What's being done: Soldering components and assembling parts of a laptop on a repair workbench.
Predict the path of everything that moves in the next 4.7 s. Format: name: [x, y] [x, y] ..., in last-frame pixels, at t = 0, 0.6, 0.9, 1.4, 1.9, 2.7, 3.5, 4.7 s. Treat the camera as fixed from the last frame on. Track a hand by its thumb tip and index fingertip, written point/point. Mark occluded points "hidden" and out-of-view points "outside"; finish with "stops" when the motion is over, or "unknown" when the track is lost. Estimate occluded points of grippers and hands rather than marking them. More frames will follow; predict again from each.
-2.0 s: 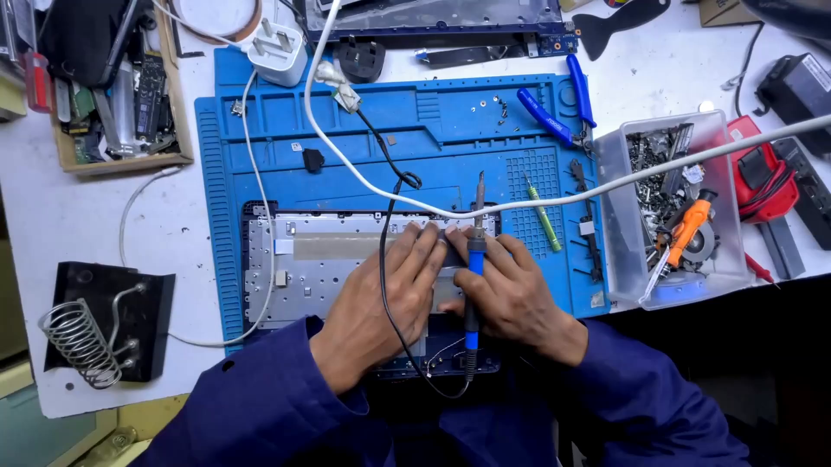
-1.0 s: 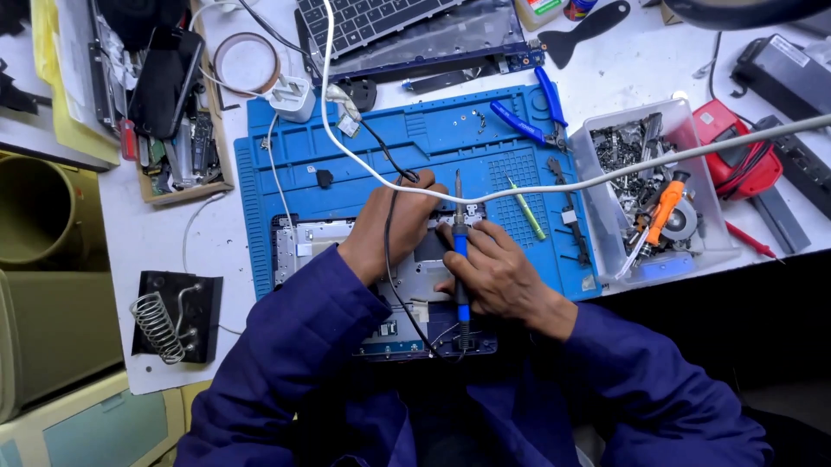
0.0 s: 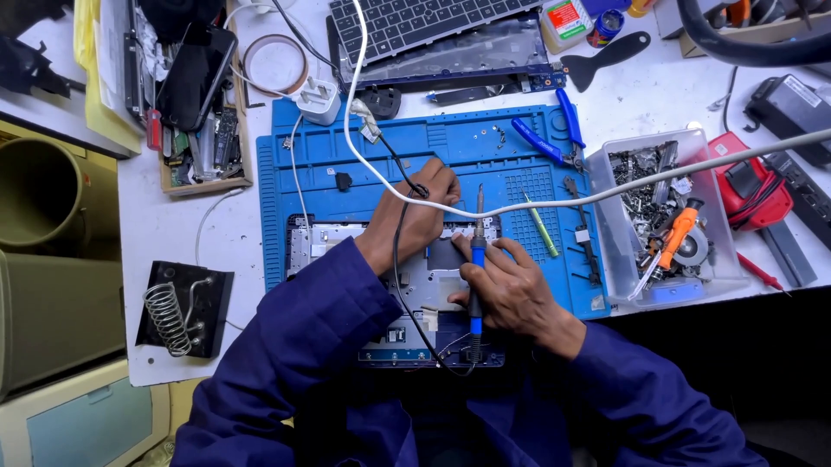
blue and black soldering iron: [478, 258] [477, 259] [477, 258] [477, 259] [494, 240] [550, 237] [532, 257] [526, 252]
left hand: [456, 189]/[451, 196] [451, 224]/[450, 226] [442, 221]/[455, 220] [448, 277]/[443, 248] [448, 283]/[441, 243] [439, 275]/[437, 239] [441, 275]/[438, 236] [444, 277]/[433, 234]
right hand: [444, 297]/[464, 276] [445, 296]/[465, 278] [443, 295]/[463, 276] [446, 293]/[466, 277] [469, 285]/[473, 254] [572, 266]/[548, 244] [521, 259]/[519, 250] [520, 255]/[519, 245]

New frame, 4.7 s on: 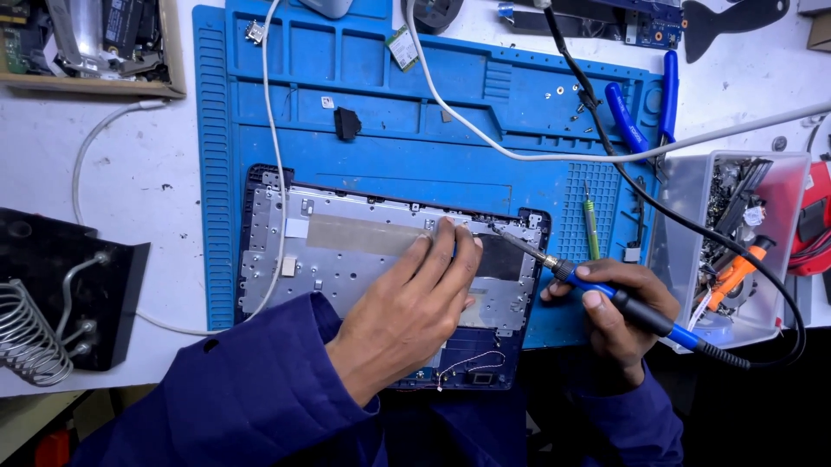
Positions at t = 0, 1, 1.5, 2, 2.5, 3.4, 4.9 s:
left hand: [476, 297]/[472, 237] [477, 294]/[473, 236] [485, 273]/[488, 228] [482, 265]/[477, 234] [477, 261]/[478, 226] [477, 263]/[477, 230] [478, 265]/[471, 242]

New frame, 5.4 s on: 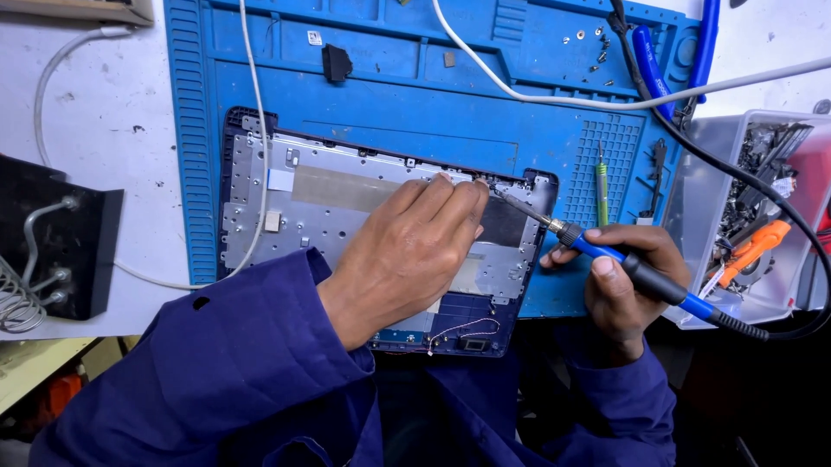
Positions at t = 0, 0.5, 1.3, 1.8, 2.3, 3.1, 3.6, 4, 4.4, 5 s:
left hand: [479, 229]/[473, 203] [481, 235]/[473, 198] [460, 231]/[469, 196] [461, 229]/[471, 196] [461, 234]/[470, 195] [461, 233]/[472, 198] [485, 241]/[470, 199] [483, 236]/[464, 195] stops

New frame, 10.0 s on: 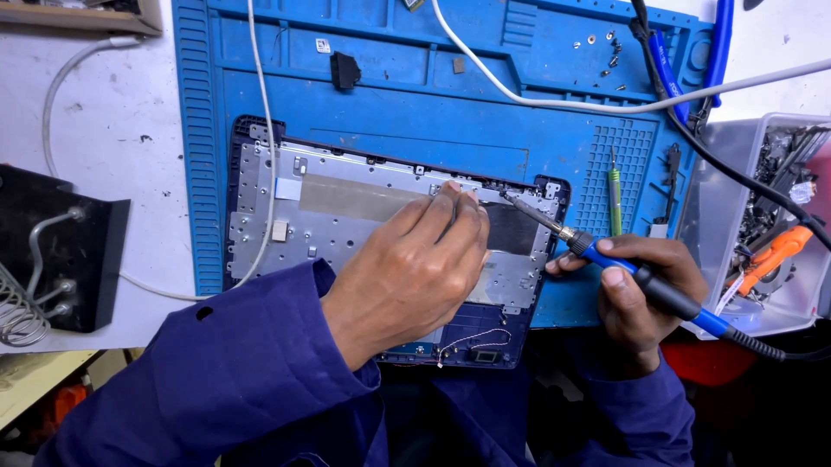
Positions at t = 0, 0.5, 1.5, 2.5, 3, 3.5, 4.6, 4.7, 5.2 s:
blue and black soldering iron: [615, 266] [620, 272] [605, 269] [605, 268] [605, 265] [609, 266] [616, 273] [614, 275] [586, 287]
left hand: [480, 247]/[476, 206] [484, 248]/[479, 207] [490, 249]/[488, 206] [467, 246]/[460, 203] [479, 244]/[468, 197] [470, 240]/[470, 199] [469, 230]/[468, 198] stops
right hand: [606, 270]/[606, 248] [601, 272]/[607, 254] [590, 270]/[593, 252] [597, 270]/[601, 255] [594, 266]/[600, 248] [600, 266]/[606, 249] [598, 270]/[614, 258] [595, 274]/[605, 260] [569, 286]/[581, 275]

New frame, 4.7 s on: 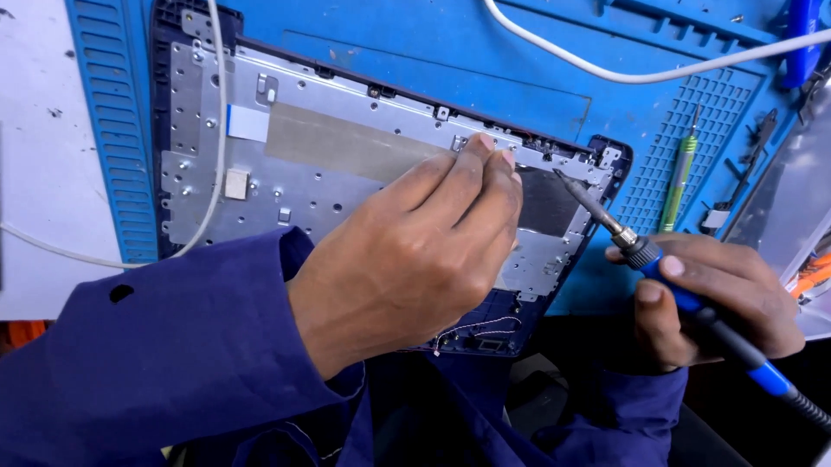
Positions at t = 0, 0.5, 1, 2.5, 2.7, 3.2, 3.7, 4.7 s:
blue and black soldering iron: [673, 283] [633, 292] [630, 289] [629, 286] [653, 290] [689, 275] [671, 273] [665, 269]
left hand: [506, 218]/[509, 162] [508, 210]/[508, 159] [502, 212]/[509, 158] [503, 213]/[503, 159] [502, 210]/[503, 161] [504, 223]/[513, 179] [524, 227]/[521, 172] [524, 220]/[518, 171]
right hand: [647, 277]/[665, 262] [611, 288]/[629, 275] [612, 283]/[628, 273] [611, 275]/[626, 268] [639, 291]/[652, 277] [665, 264]/[687, 264] [643, 262]/[677, 258] [637, 259]/[664, 252]

